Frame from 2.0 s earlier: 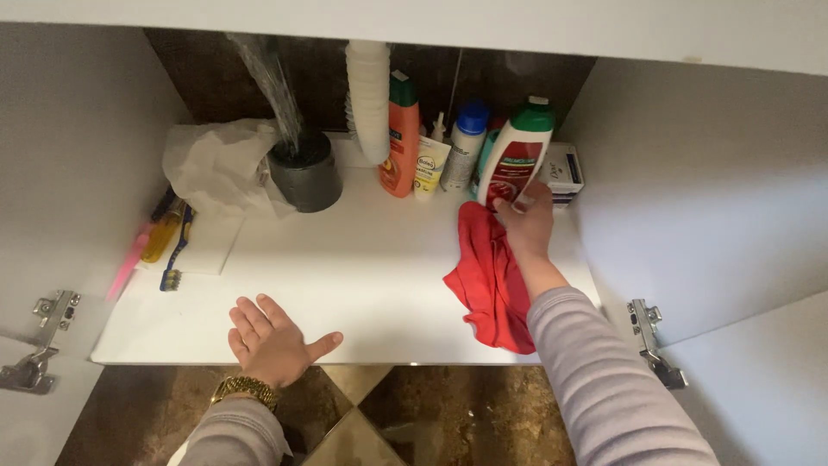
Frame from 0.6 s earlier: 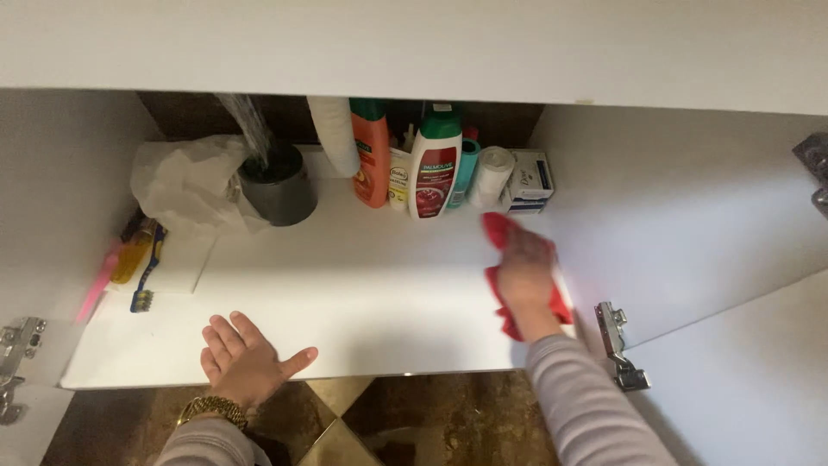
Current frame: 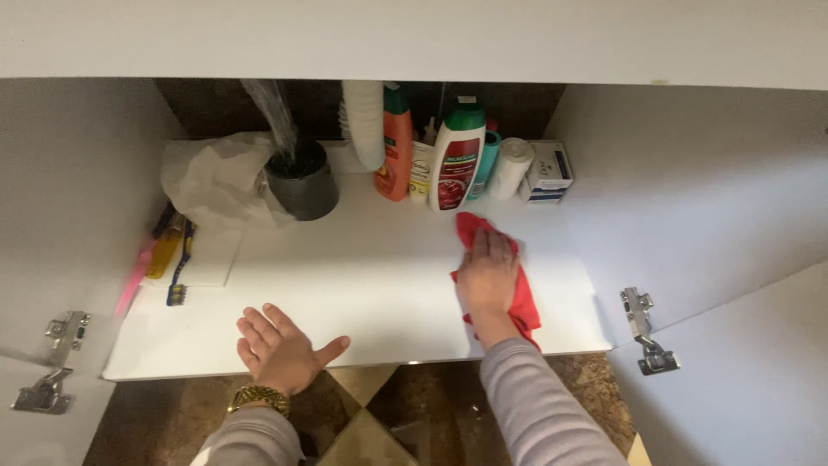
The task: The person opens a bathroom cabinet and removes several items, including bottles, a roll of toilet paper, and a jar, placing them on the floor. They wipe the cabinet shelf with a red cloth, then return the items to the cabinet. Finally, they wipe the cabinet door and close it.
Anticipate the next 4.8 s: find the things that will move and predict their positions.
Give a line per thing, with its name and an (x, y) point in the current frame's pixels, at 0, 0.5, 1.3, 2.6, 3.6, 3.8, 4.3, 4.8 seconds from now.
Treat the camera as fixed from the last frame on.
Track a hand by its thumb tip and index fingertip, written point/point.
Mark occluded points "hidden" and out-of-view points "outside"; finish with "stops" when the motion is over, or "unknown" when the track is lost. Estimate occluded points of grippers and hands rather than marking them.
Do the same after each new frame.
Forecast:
red cloth: (497, 276) (426, 256) (441, 298) (533, 264) (556, 309) (528, 309) (386, 312) (268, 373)
left hand: (349, 337)/(263, 308) (357, 344)/(265, 311) (348, 341)/(261, 310) (349, 343)/(261, 313) (314, 379)/(309, 354) (320, 409)/(322, 381) outside/(303, 454) outside
right hand: (468, 253)/(483, 229) (401, 235)/(413, 209) (419, 285)/(411, 257) (506, 236)/(520, 218) (538, 284)/(549, 262) (507, 287)/(521, 265) (353, 290)/(369, 262) (216, 396)/(218, 363)

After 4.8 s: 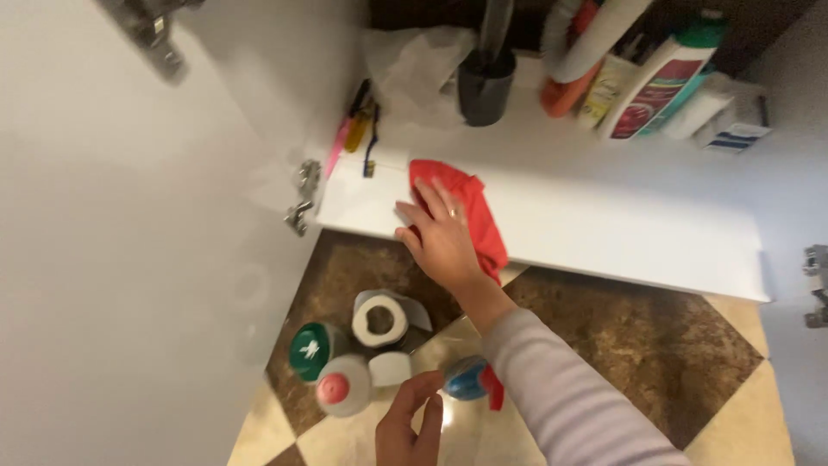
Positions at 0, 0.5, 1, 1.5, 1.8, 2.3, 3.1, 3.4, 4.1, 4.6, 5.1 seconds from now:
red cloth: (459, 214) (443, 201) stops
translucent white bottle with red cap: (343, 386) (347, 375) (333, 379) (357, 318) (380, 296) (483, 243) (654, 143) (684, 129) (706, 99) (677, 90) (682, 83)
left hand: (435, 398)/(439, 378) (358, 446)/(357, 424) (336, 440)/(283, 408) (372, 367)/(315, 315) (409, 347)/(343, 292) (560, 305)/(480, 225) (623, 281)/(566, 228) (583, 289)/(535, 245) (540, 295)/(508, 253) (455, 286)/(463, 274) (502, 307)/(473, 264)
right hand: (398, 231)/(400, 207) (342, 427)/(325, 352) (316, 419)/(313, 362) (345, 366)/(356, 283) (394, 353)/(403, 241) (521, 352)/(535, 228) (647, 212)/(711, 152) (652, 186)/(721, 142) (650, 127)/(737, 119) (628, 110)/(713, 100) (623, 128)/(710, 113)

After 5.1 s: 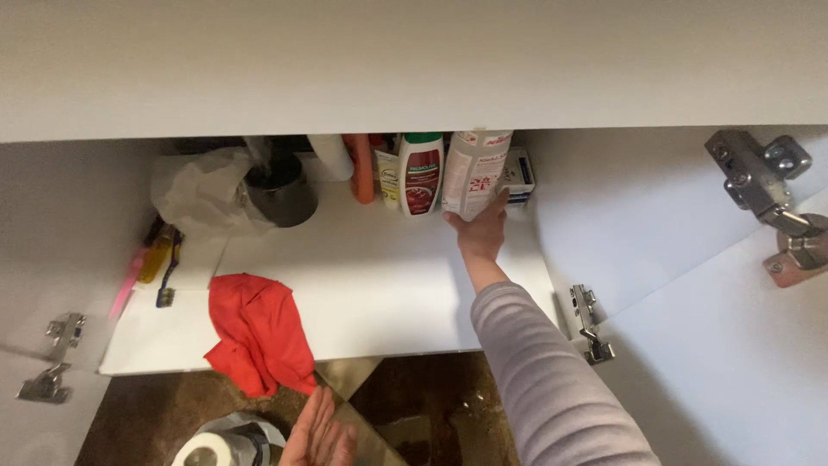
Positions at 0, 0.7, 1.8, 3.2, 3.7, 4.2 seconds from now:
large white Palmolive bottle with green cap: outside outside outside outside (273, 422) (477, 259)
left hand: (351, 434)/(318, 389) outside outside outside outside outside/(270, 459)
right hand: (446, 213)/(511, 189) (387, 275)/(431, 241) outside outside (285, 462)/(303, 393) (466, 289)/(488, 255)

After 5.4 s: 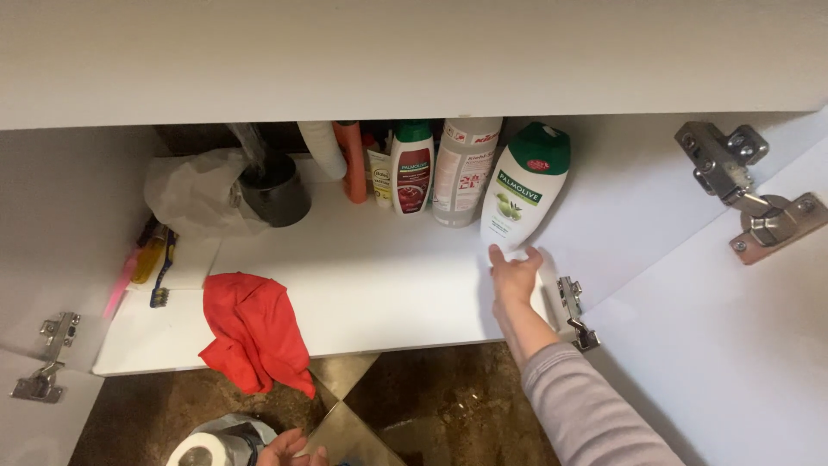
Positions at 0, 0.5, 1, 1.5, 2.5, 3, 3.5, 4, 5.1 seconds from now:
large white Palmolive bottle with green cap: (523, 190) (523, 174) (524, 168) (520, 164) (519, 172) stops
white shampoo bottle with blue cap: outside outside outside outside outside outside outside outside (354, 252)
right hand: (496, 247)/(526, 245) (523, 190)/(529, 210) (519, 187)/(522, 205) (504, 194)/(514, 210) (293, 389)/(308, 347) outside outside outside (330, 295)/(382, 248)

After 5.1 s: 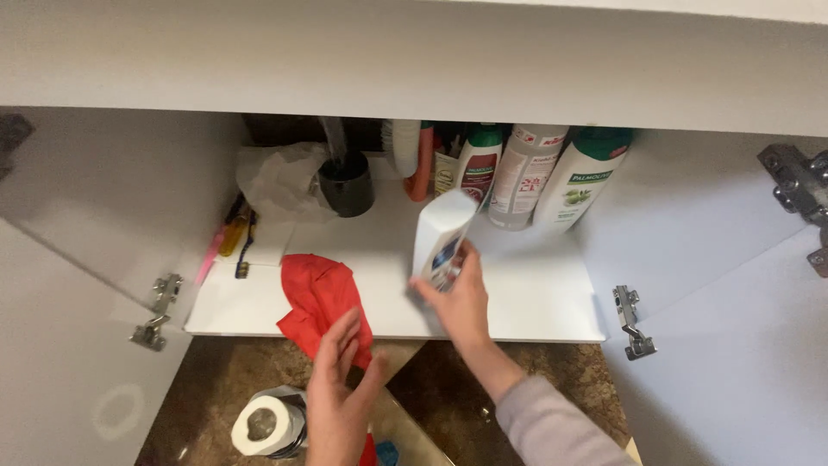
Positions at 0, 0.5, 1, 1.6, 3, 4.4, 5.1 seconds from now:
white shampoo bottle with blue cap: (441, 242) (485, 188) (484, 182) stops
toilet paper roll: (265, 425) (265, 425) (265, 425) (265, 425) (280, 411) (272, 389) (407, 292)
left hand: (382, 355)/(356, 314) (344, 371)/(329, 345) (343, 375)/(328, 349) (323, 383)/(312, 361) outside/(226, 465) (222, 449)/(219, 425) (272, 418)/(262, 396)
right hand: (410, 282)/(457, 243) (454, 212)/(510, 199) (465, 215)/(506, 204) (469, 230)/(499, 215) (283, 419)/(292, 386) (259, 424)/(279, 366) (389, 321)/(429, 272)

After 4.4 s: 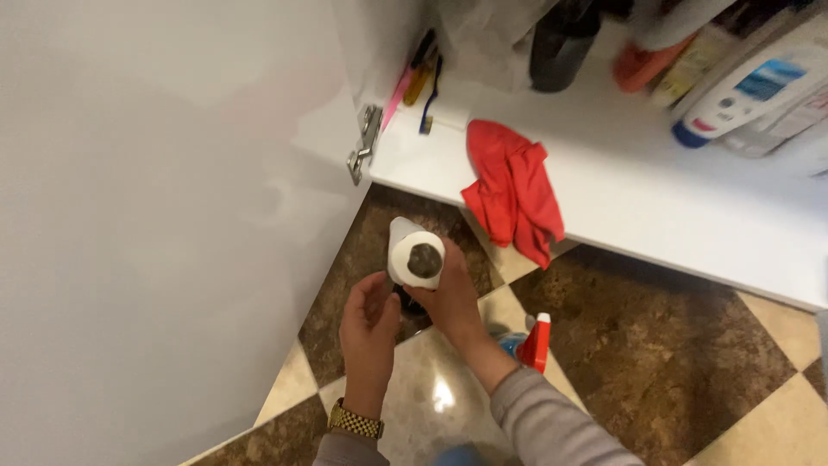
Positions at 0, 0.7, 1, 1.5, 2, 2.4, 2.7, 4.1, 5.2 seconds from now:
toilet paper roll: (419, 259) (639, 197) (730, 191) (741, 175) (761, 170) (781, 172) (810, 201) (771, 224) outside
left hand: (393, 297)/(386, 275) (434, 285)/(426, 261) (413, 296)/(405, 280) (406, 311)/(400, 290) (413, 296)/(405, 278) (582, 259)/(578, 223) (736, 268)/(666, 174) (756, 218)/(716, 210) (704, 272)/(671, 243)
right hand: (407, 286)/(433, 239) (600, 224)/(666, 181) (690, 207)/(759, 186) (710, 183)/(779, 169) (729, 188)/(790, 158) (785, 191)/(784, 189) outside/(818, 207) (796, 276)/(794, 226) (790, 207)/outside

